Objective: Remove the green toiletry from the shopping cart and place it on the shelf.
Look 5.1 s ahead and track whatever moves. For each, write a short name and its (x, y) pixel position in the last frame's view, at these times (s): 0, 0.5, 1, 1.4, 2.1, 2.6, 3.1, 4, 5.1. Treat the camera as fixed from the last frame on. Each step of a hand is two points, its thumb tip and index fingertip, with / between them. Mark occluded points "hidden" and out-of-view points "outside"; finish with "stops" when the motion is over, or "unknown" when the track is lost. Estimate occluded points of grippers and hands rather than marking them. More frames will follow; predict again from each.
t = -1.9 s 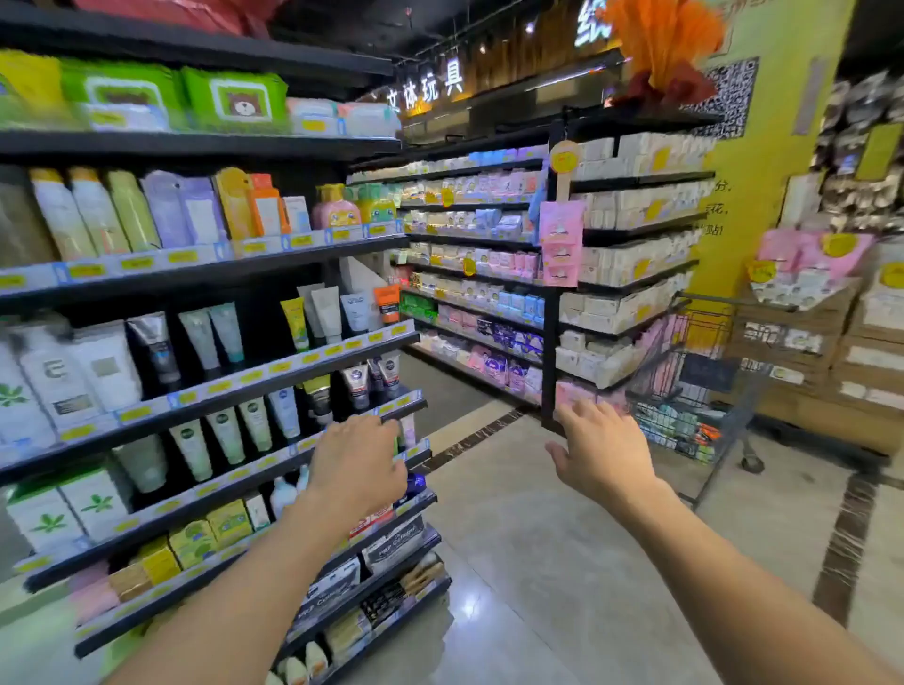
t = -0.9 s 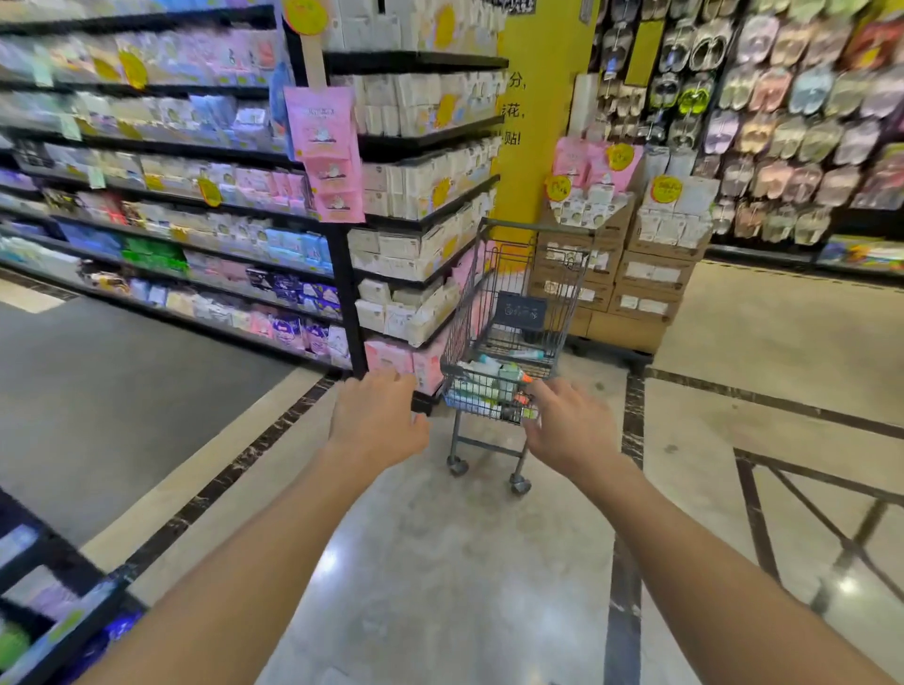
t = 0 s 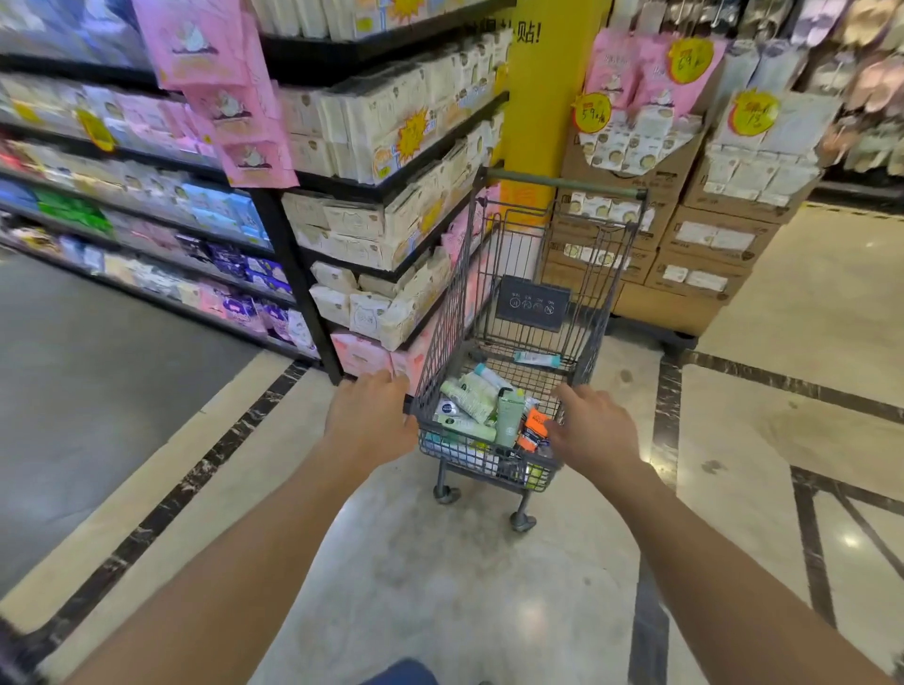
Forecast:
green tube with black cap: (508, 417) (508, 417) (508, 417) (508, 414) (513, 386) (514, 330) (459, 286) outside hidden
light green tube with round logo: (468, 400) (468, 400) (468, 400) (468, 396) (469, 380) (473, 342) (412, 308) outside hidden
left hand: (414, 412)/(403, 386) (440, 354)/(434, 349) (461, 390)/(458, 387) (474, 387)/(463, 406) (476, 389)/(475, 381) (471, 352)/(470, 337) (421, 328)/(417, 318) outside unknown
right hand: (547, 419)/(556, 392) (523, 370)/(530, 362) (506, 406)/(513, 404) (504, 415)/(521, 416) (503, 386)/(522, 382) (503, 329)/(518, 321) (452, 288)/(457, 278) outside unknown

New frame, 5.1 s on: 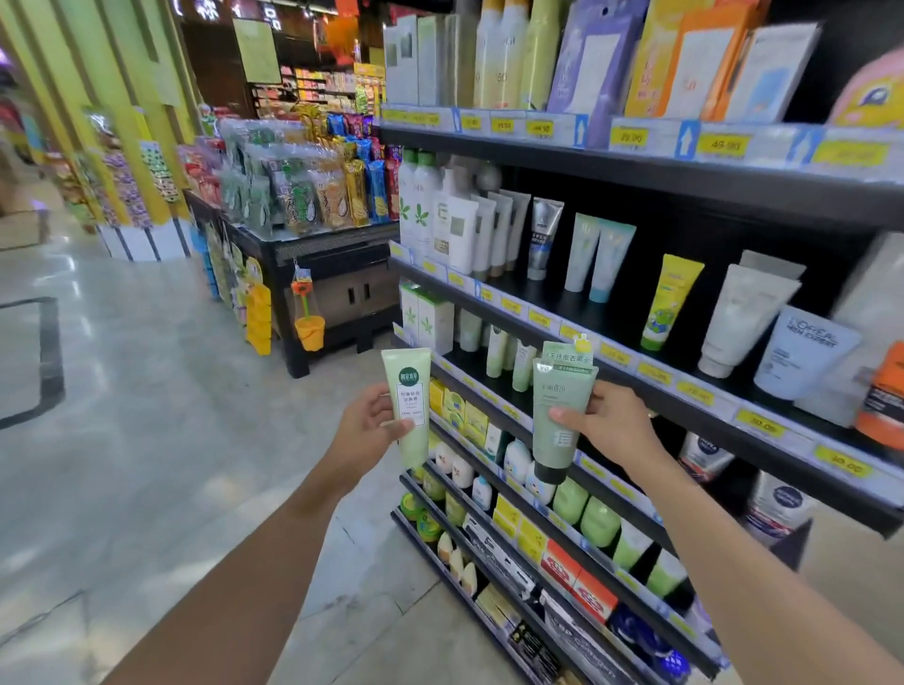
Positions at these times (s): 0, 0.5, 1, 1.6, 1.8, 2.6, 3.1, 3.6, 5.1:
green tube with black cap: (559, 412) (516, 392) (523, 387) (520, 411) (513, 410) (494, 382) (452, 351) (459, 331) (465, 341)
light green tube with round logo: (410, 404) (419, 356) (462, 342) (482, 353) (485, 353) stops
left hand: (409, 427)/(404, 395) (414, 369)/(419, 342) (458, 353)/(466, 331) (475, 361)/(487, 345) (478, 357)/(490, 343) (439, 357)/(455, 349) (397, 346)/(407, 340) (392, 350)/(407, 339) (388, 361)/(407, 339)
right hand: (554, 415)/(559, 393) (494, 386)/(510, 372) (505, 375)/(523, 365) (499, 398)/(516, 390) (494, 394)/(514, 388) (475, 369)/(491, 363) (435, 344)/(447, 335) (440, 324)/(455, 322) (452, 330)/(465, 336)

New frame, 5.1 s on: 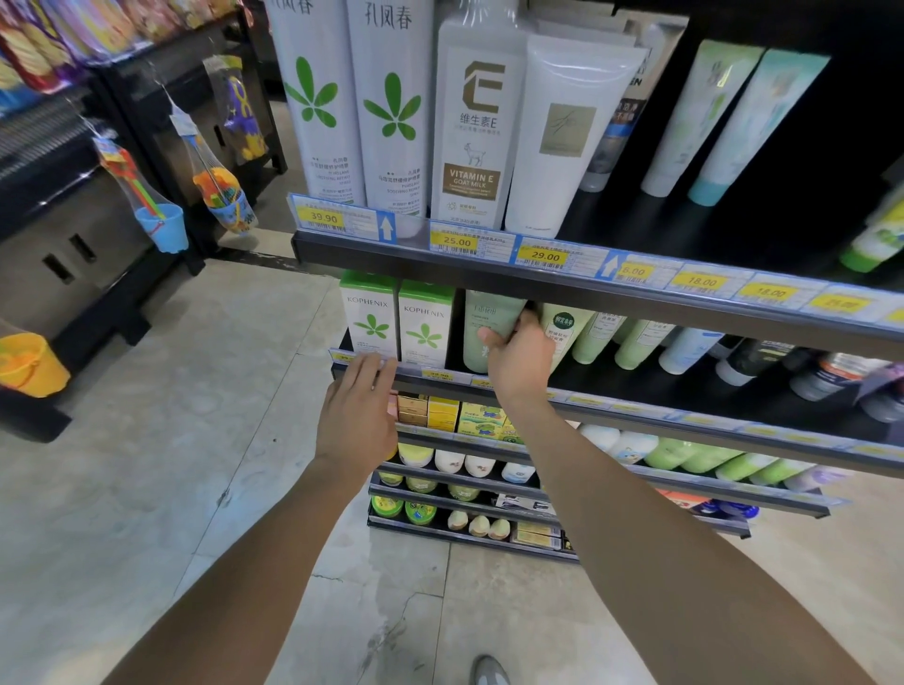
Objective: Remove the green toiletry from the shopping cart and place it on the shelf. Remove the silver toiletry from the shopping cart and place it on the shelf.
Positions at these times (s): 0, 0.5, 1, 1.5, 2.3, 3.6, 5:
left hand: (382, 424)/(391, 369) (386, 424)/(391, 364) (449, 410)/(448, 378) outside outside outside outside
right hand: (484, 327)/(506, 326) (494, 347)/(531, 329) (665, 461)/(680, 433) outside unknown

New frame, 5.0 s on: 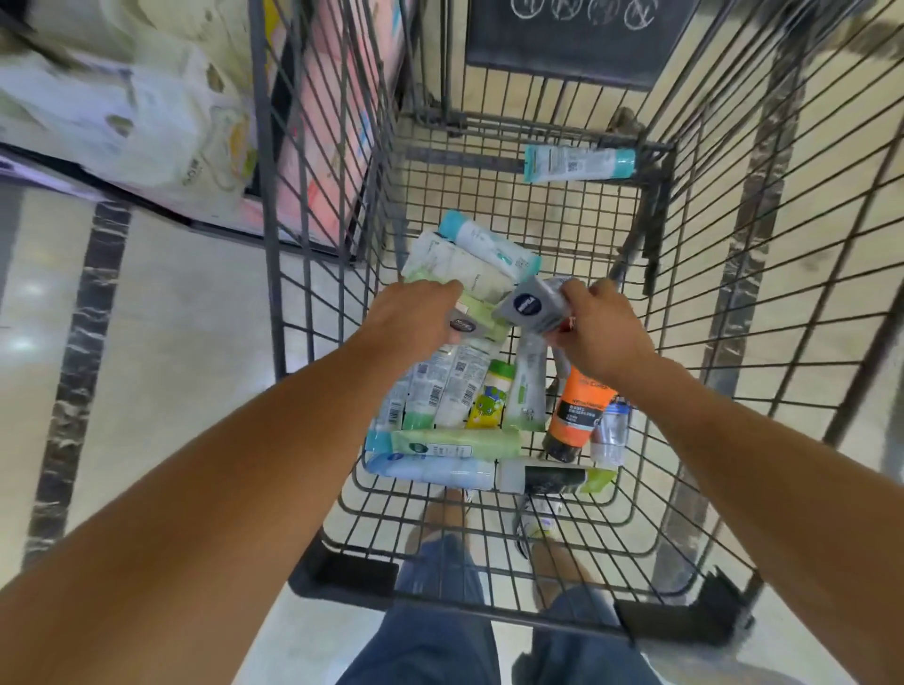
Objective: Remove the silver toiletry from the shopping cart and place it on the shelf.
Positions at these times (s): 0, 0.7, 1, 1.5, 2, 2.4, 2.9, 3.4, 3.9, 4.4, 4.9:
silver Nivea Men tube: hidden (371, 383) outside hidden hidden hidden hidden hidden hidden hidden hidden
silver Nivea Men tube: (541, 308) (660, 296) hidden hidden hidden hidden hidden hidden hidden hidden hidden
left hand: (457, 332)/(447, 305) (395, 355)/(380, 323) outside unknown
right hand: (549, 337)/(561, 295) (618, 358)/(611, 276) unknown

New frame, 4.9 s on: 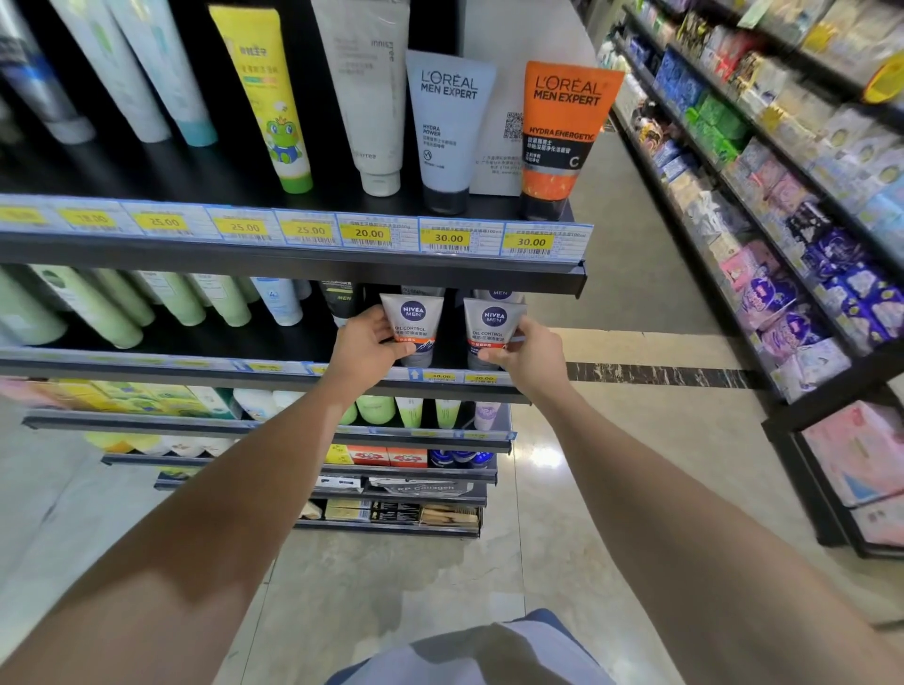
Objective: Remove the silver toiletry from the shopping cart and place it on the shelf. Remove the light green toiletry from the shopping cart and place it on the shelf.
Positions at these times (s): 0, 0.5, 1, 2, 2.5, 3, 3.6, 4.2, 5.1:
left hand: (414, 351)/(406, 315) (356, 350)/(354, 324) (420, 401)/(410, 379) outside outside outside outside outside outside
right hand: (478, 352)/(497, 328) (525, 349)/(552, 326) (700, 455)/(715, 422) outside outside outside outside outside outside

